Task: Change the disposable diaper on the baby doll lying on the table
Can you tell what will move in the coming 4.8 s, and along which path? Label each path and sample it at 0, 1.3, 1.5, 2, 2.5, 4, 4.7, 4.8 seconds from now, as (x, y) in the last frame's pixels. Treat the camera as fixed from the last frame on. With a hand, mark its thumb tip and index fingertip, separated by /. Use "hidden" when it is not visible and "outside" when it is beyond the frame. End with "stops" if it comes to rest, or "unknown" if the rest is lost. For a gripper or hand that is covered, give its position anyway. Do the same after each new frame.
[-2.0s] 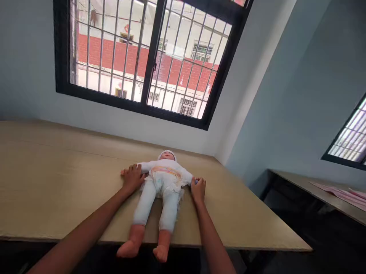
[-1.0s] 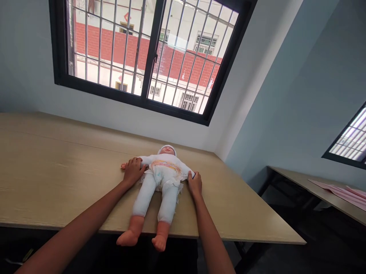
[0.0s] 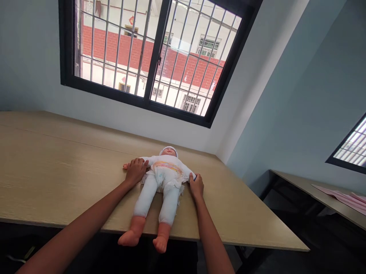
left hand: (146, 163)/(144, 165) (144, 171)/(150, 170) (144, 171)/(150, 169) unknown

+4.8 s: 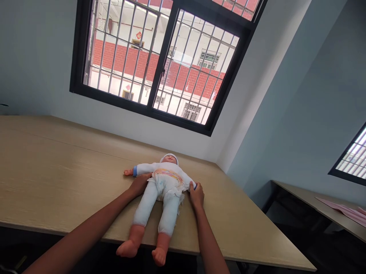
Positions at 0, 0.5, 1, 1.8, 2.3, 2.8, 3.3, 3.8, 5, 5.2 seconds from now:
right hand: (193, 183)/(193, 184) (192, 183)/(193, 184) (193, 183)/(193, 184) (177, 213)/(176, 215) (190, 192)/(191, 196) (193, 190)/(192, 194) (196, 188)/(195, 193) stops

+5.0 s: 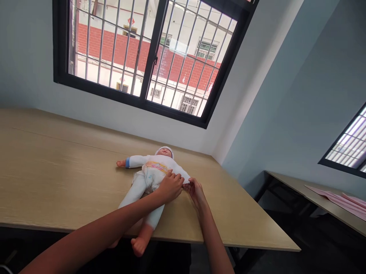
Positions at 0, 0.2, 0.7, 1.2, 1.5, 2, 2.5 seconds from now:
left hand: (182, 189)/(180, 185) (184, 188)/(183, 187) (183, 194)/(179, 197) (184, 196)/(184, 194) (185, 198)/(185, 195) (184, 196)/(179, 200) (185, 195)/(181, 198)

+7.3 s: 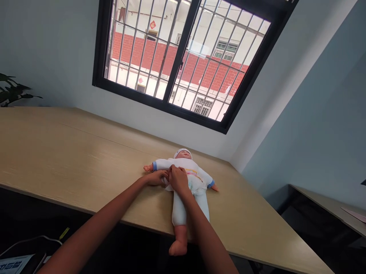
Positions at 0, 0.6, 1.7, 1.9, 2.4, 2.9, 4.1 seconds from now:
left hand: (167, 187)/(169, 183) (169, 170)/(167, 169) (168, 187)/(165, 184) (172, 193)/(167, 189) (164, 163)/(160, 166) (169, 167)/(167, 168) (172, 169)/(170, 169)
right hand: (171, 172)/(169, 173) (170, 174)/(168, 169) (174, 174)/(169, 172) (173, 175)/(169, 173) (173, 174)/(171, 175) (169, 170)/(169, 170) (177, 165)/(175, 165)

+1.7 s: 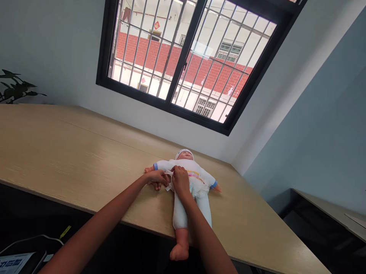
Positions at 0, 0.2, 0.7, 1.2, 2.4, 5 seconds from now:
left hand: (169, 188)/(167, 185) (173, 195)/(168, 190) (166, 164)/(162, 167) (171, 168)/(169, 169) (174, 170)/(172, 170) unknown
right hand: (175, 175)/(171, 173) (174, 176)/(171, 174) (174, 176)/(173, 176) (171, 171)/(171, 171) (179, 166)/(177, 166) (169, 167)/(170, 161)

